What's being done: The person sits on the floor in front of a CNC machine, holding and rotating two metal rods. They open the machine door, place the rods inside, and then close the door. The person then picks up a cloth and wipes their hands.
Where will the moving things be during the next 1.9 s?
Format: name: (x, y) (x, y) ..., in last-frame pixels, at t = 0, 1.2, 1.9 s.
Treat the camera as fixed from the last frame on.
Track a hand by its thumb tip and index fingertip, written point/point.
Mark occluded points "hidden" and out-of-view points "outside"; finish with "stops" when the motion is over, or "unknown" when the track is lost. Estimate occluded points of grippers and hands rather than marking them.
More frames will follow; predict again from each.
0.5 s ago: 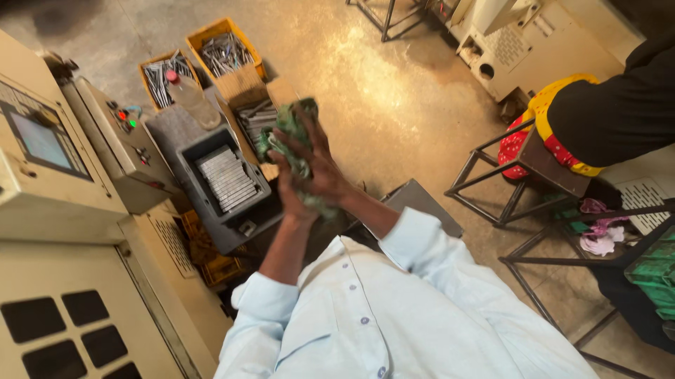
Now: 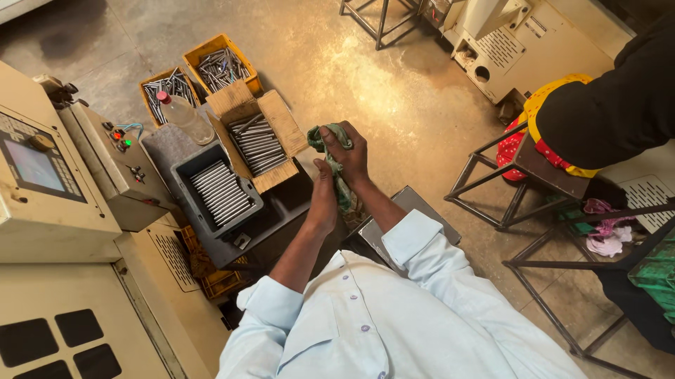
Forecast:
green cloth: (333, 158) (366, 144) (399, 195)
left hand: (317, 163)/(343, 154) (349, 155)/(344, 131) (383, 186)/(397, 179)
right hand: (324, 132)/(325, 136) (377, 206)/(371, 152) (357, 265)/(378, 204)

